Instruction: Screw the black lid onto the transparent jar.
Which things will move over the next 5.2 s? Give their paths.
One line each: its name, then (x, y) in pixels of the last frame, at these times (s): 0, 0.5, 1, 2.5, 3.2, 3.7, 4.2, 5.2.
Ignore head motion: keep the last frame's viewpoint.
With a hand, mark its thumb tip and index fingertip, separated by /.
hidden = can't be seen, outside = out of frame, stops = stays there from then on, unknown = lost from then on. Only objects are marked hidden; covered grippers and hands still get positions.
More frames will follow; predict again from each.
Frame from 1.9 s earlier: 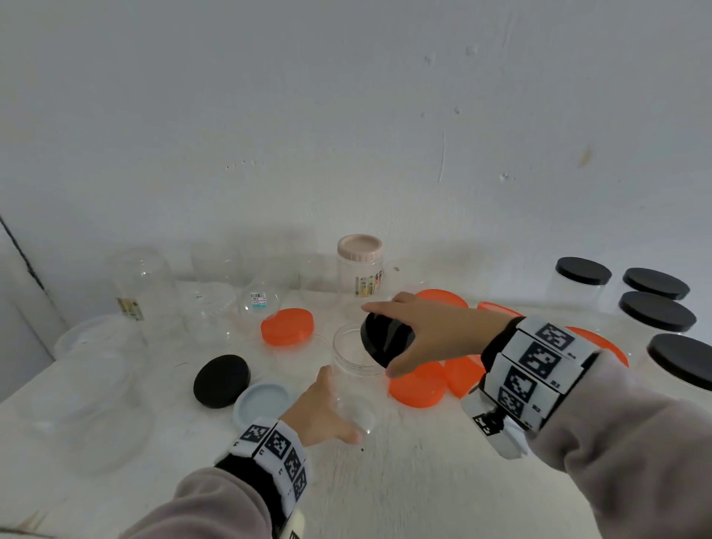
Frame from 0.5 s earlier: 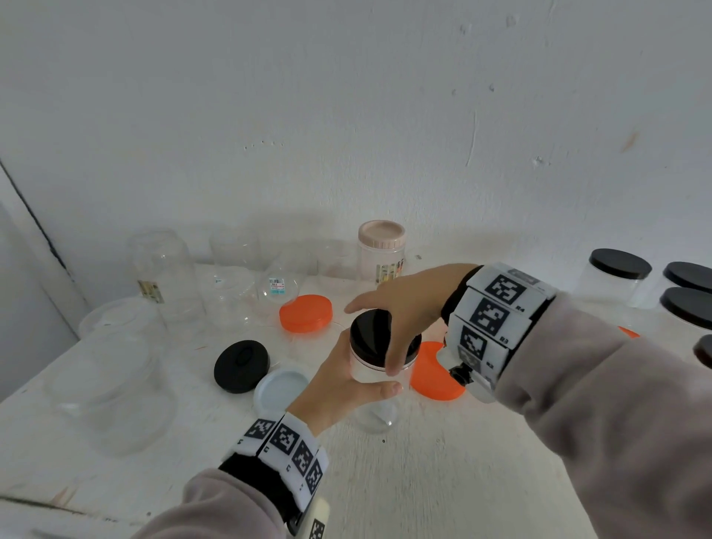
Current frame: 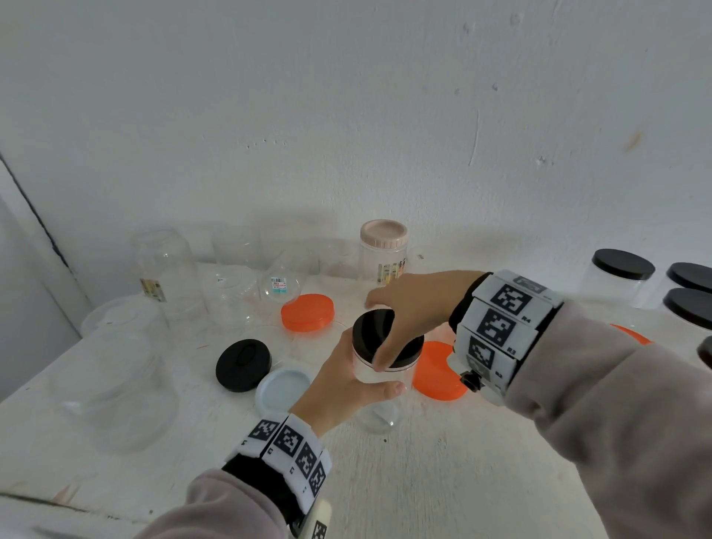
right hand: (372, 369)/(369, 316) (369, 369)/(370, 319) (384, 374)/(353, 325) (375, 375)/(357, 325) (354, 362)/(380, 325) (380, 376)/(354, 324) (387, 377)/(358, 319) (367, 370)/(379, 328)

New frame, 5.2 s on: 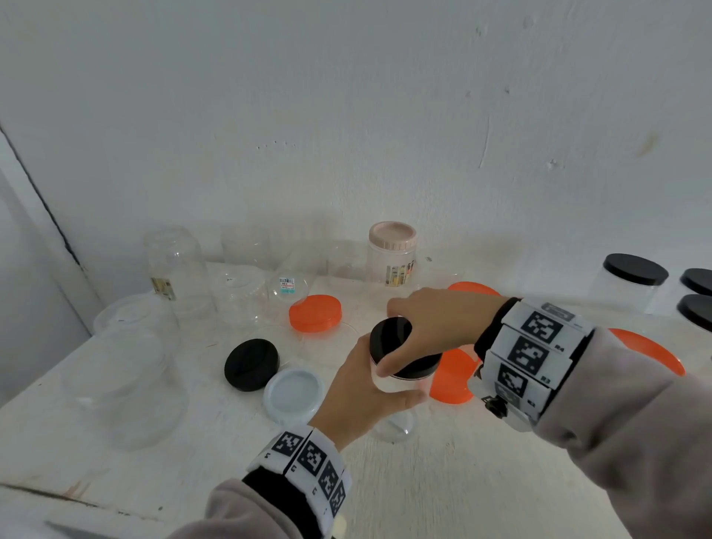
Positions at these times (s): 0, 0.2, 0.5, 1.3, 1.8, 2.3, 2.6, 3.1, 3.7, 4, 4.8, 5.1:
black lid: (405, 347) (404, 349) (405, 348) (404, 351) (405, 352) (405, 352) (406, 350) (405, 351) (402, 350) (399, 349) (405, 340) (450, 306)
tall transparent jar: (397, 399) (397, 399) (398, 399) (397, 401) (398, 400) (398, 401) (400, 400) (399, 401) (398, 400) (395, 401) (398, 386) (435, 349)
left hand: (425, 392)/(392, 335) (425, 392)/(392, 336) (425, 393)/(393, 336) (427, 392)/(393, 335) (427, 392)/(392, 336) (427, 393)/(393, 337) (427, 395)/(394, 334) (427, 396)/(395, 335) (427, 395)/(396, 334) (422, 397)/(396, 334) (255, 284)/(231, 263) (273, 281)/(238, 269)
right hand: (376, 372)/(388, 330) (397, 380)/(362, 327) (368, 369)/(400, 334) (399, 382)/(365, 326) (399, 383)/(363, 326) (398, 383)/(365, 327) (371, 370)/(391, 332) (380, 378)/(389, 333) (384, 380)/(385, 329) (373, 373)/(379, 313) (375, 379)/(385, 309) (432, 348)/(429, 284)

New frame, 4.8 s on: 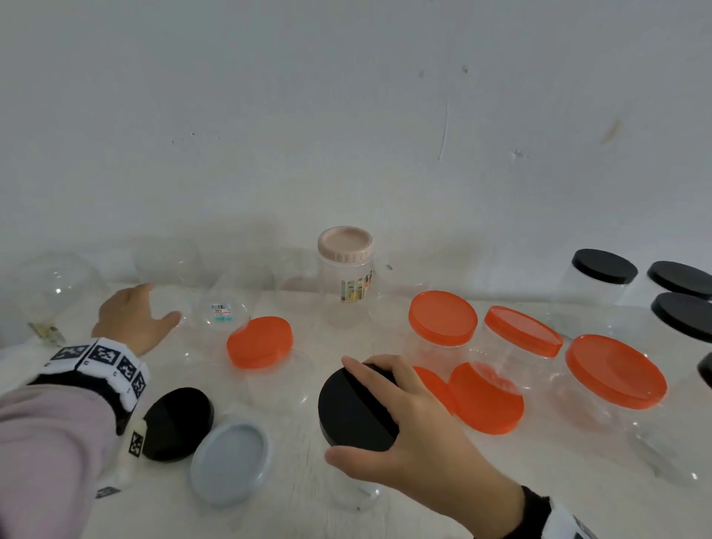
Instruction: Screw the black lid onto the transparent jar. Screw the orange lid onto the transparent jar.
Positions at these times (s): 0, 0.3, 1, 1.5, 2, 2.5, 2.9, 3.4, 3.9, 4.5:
black lid: (362, 408) (418, 371) (531, 265) (517, 260) stops
tall transparent jar: (356, 467) (401, 428) (521, 297) (506, 290) (512, 293) stops
short wide transparent jar: (165, 319) (165, 319) (141, 320) (176, 319) (213, 349) (270, 371) (302, 394) (333, 417) (367, 425) (364, 443)
orange lid: (487, 398) (487, 398) (487, 398) (487, 398) (487, 398) (485, 409) (487, 404) (491, 426) (469, 409) (412, 422)
left hand: (179, 315)/(146, 290) (198, 314)/(158, 296) (174, 302)/(105, 285) (131, 286)/(130, 278) (156, 322)/(184, 346) (228, 352)/(248, 357) (276, 383)/(287, 382) (337, 453)/(303, 399) (380, 486)/(328, 398) (368, 525)/(365, 416)
right hand: (323, 467)/(336, 353) (397, 432)/(388, 327) (510, 280)/(544, 251) (518, 285)/(530, 266) (465, 302)/(462, 283) (446, 422)/(448, 373) (470, 434)/(459, 367) (475, 456)/(460, 371) (449, 439)/(436, 350) (399, 459)/(377, 347)

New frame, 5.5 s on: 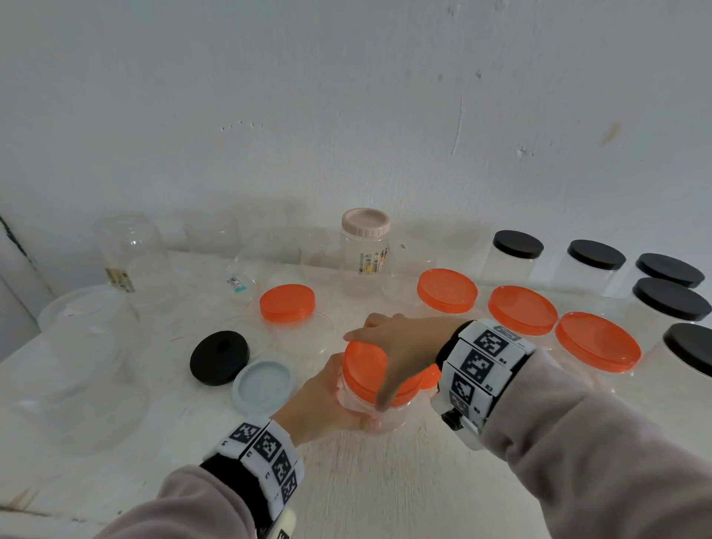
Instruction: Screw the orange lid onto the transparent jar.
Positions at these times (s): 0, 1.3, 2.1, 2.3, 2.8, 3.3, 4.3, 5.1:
short wide transparent jar: (375, 403) (378, 410) (378, 411) (379, 413) (377, 411) (376, 411) (380, 410) (490, 387)
orange lid: (380, 372) (382, 376) (382, 379) (383, 378) (382, 378) (381, 377) (383, 369) (495, 356)
left hand: (380, 422)/(359, 352) (382, 425)/(364, 357) (384, 424)/(362, 354) (385, 424)/(362, 357) (385, 425)/(362, 353) (385, 424)/(362, 354) (352, 409)/(340, 351) (305, 386)/(291, 347)
right hand: (374, 411)/(342, 335) (347, 393)/(360, 338) (371, 412)/(339, 350) (351, 404)/(345, 343) (368, 418)/(346, 342) (363, 411)/(348, 337) (354, 401)/(359, 335) (465, 372)/(481, 321)

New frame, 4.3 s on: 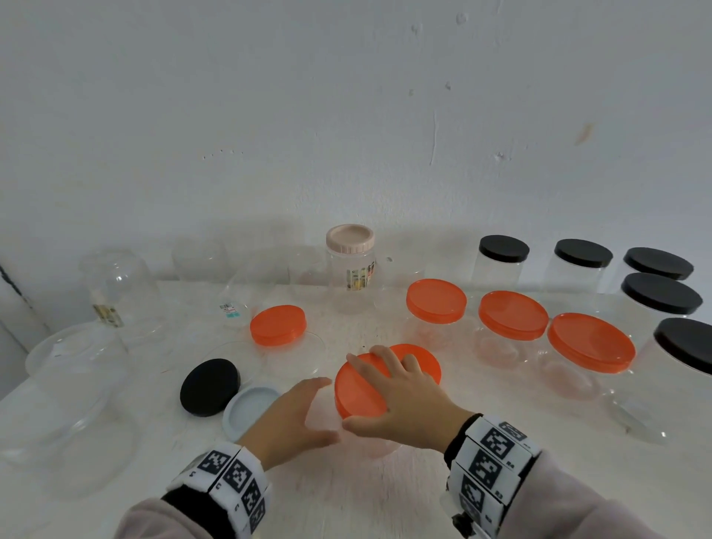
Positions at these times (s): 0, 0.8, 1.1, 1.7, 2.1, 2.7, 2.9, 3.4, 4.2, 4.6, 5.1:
short wide transparent jar: (373, 430) (484, 398) (485, 375) hidden hidden (479, 379) stops
orange lid: (369, 389) (483, 365) (482, 340) hidden hidden (485, 343) stops
clear plastic jar with barcode: (400, 277) (400, 277) (400, 277) (400, 277) (401, 265) (404, 237) (413, 240) (404, 307) (360, 361) (338, 376) (333, 383)
clear plastic lid: (290, 361) (290, 361) (290, 361) (290, 361) (290, 361) (290, 361) (290, 361) (295, 348) (285, 326) stops
left hand: (344, 430)/(330, 371) (298, 409)/(282, 370) (297, 408)/(281, 368) (297, 406)/(281, 366) (298, 411)/(283, 368) (311, 368)/(282, 337) (324, 362)/(285, 329) (325, 356)/(286, 326) (299, 298)/(283, 308) (298, 301)/(280, 305) (302, 309)/(279, 304)
right hand: (343, 424)/(347, 354) (456, 384)/(471, 329) (460, 357)/(481, 315) (381, 286)/(395, 261) (373, 272)/(408, 247) (384, 241)/(433, 209) (400, 241)/(448, 212) (426, 307)/(420, 288) (386, 379)/(373, 387) (358, 405)/(355, 394) (335, 427)/(356, 360)

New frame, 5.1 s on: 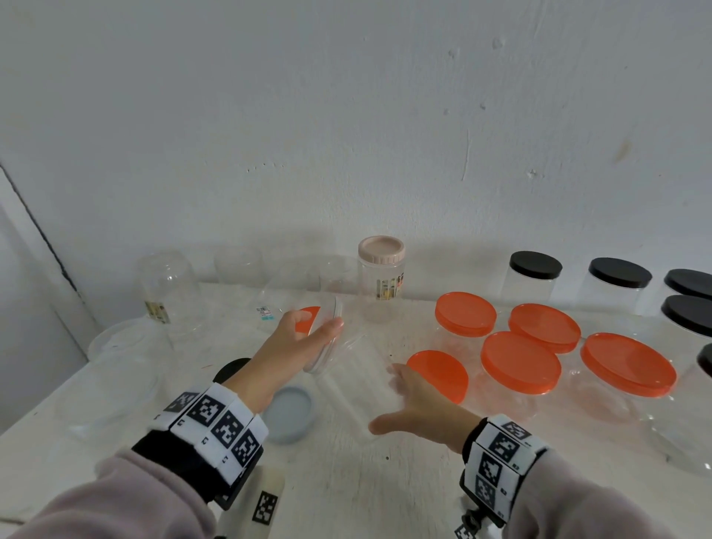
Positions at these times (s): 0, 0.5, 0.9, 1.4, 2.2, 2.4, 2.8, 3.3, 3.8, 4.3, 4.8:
clear plastic jar with barcode: (363, 388) (386, 402) (388, 405) (389, 410) (374, 414) stops
clear plastic lid: (325, 332) (349, 349) (383, 369) (388, 379) (377, 384) (378, 383) (379, 387) (380, 385) (380, 389) (379, 388) (377, 381)
left hand: (341, 314)/(315, 309) (374, 348)/(340, 319) (411, 393)/(371, 328) (419, 415)/(384, 339) (387, 435)/(376, 364) (388, 433)/(370, 358) (390, 434)/(375, 361) (390, 435)/(377, 359) (392, 436)/(377, 359) (393, 436)/(374, 361) (388, 425)/(370, 357)
right hand: (365, 430)/(385, 368) (396, 454)/(403, 365) (386, 439)/(391, 358) (386, 440)/(391, 361) (377, 425)/(350, 348) (362, 425)/(360, 350) (385, 430)/(352, 357) (371, 430)/(356, 355) (378, 431)/(347, 358) (366, 426)/(350, 351) (359, 412)/(351, 340)

